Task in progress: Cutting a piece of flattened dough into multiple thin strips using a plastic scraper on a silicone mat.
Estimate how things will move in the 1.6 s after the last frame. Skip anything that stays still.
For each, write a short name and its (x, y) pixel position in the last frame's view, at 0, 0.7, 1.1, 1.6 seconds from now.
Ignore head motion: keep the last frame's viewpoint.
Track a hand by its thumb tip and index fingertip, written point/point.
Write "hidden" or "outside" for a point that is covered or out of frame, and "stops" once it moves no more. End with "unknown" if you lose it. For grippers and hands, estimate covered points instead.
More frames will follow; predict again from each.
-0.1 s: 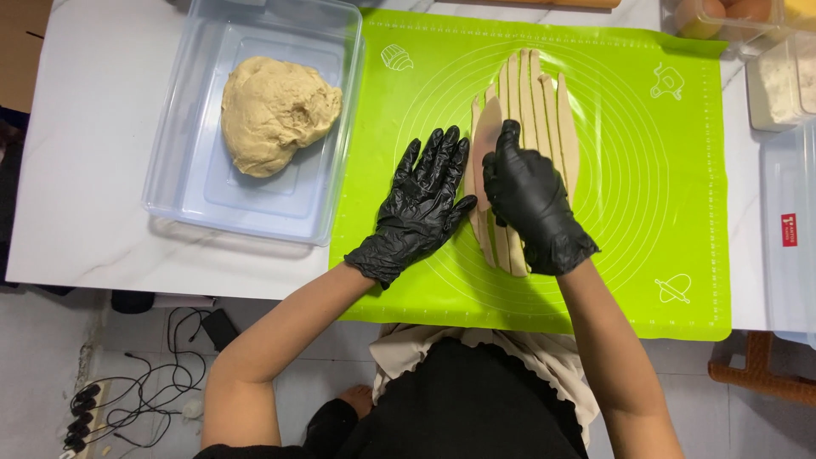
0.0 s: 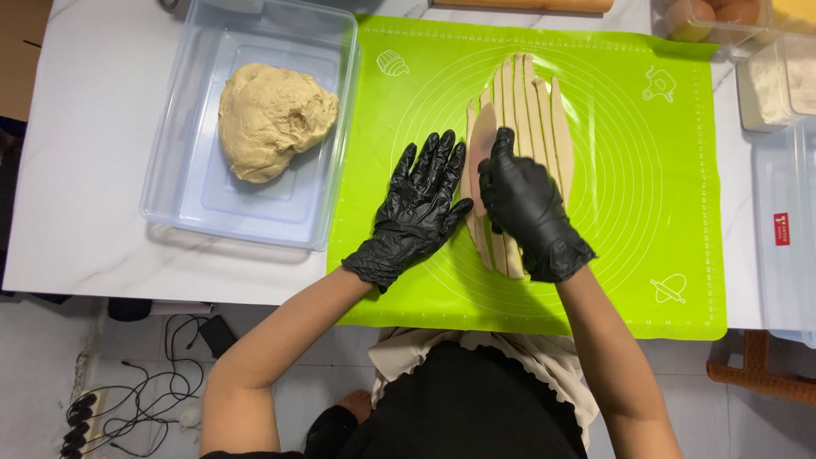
beige plastic scraper: (479, 153) (476, 123) (473, 107) (473, 74)
right hand: (475, 181)/(492, 159) (494, 107)/(485, 133) (497, 80)/(483, 146) (474, 98)/(497, 44)

